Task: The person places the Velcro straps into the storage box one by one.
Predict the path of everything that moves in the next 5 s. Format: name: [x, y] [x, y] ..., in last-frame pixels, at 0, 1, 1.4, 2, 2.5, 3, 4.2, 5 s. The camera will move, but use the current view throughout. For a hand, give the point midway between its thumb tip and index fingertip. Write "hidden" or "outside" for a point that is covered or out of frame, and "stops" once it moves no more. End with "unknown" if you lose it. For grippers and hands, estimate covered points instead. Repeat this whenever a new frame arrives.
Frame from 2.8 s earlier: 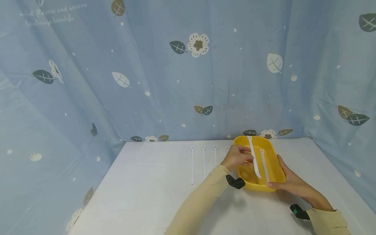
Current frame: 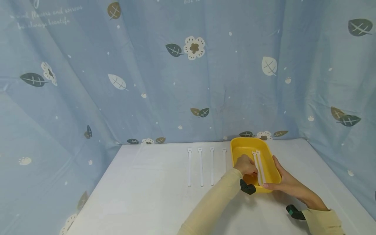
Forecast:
left hand: [258, 173] [258, 167] [249, 159] [223, 152] [200, 148] [187, 148] [184, 158] [186, 164]

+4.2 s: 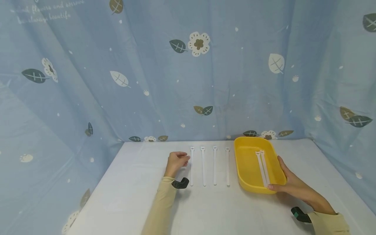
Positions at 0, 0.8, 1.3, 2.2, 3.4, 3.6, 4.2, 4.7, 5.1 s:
left hand: [187, 157] [189, 164] [191, 166] [190, 165] [188, 163] [189, 162] [191, 161] stops

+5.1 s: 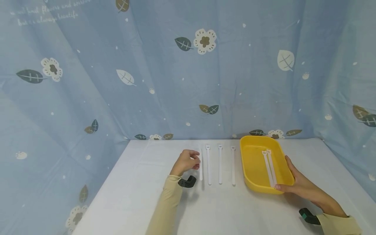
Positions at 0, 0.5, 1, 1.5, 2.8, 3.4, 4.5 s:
white Velcro strap: [201, 161] [204, 157] [208, 153] [215, 153] [238, 147] [249, 148] [259, 154]
left hand: [198, 159] [202, 155] [206, 151] [213, 150] [236, 144] [248, 145] [259, 152]

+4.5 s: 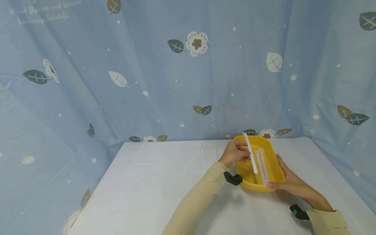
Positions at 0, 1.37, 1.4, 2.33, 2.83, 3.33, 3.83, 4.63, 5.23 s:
white Velcro strap: [251, 153] [256, 160] [256, 160] [257, 166] stops
left hand: [251, 151] [255, 158] [255, 158] [254, 167] unknown

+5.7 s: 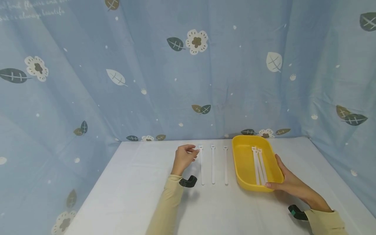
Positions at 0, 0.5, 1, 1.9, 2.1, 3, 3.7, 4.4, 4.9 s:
left hand: [197, 150] [196, 154] [198, 159] [200, 165] [200, 166] [199, 165] [197, 163] [198, 161] [200, 159]

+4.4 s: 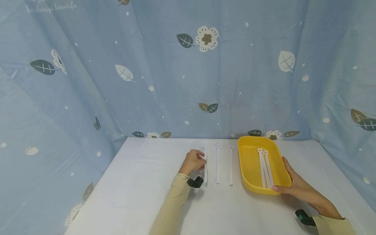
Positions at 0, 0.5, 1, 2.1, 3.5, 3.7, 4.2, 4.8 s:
white Velcro strap: [206, 163] [207, 162] [210, 161] [215, 156] [228, 148] [231, 147] [238, 148] [246, 147]
left hand: [204, 160] [205, 159] [208, 157] [214, 154] [226, 145] [229, 145] [236, 144] [245, 144]

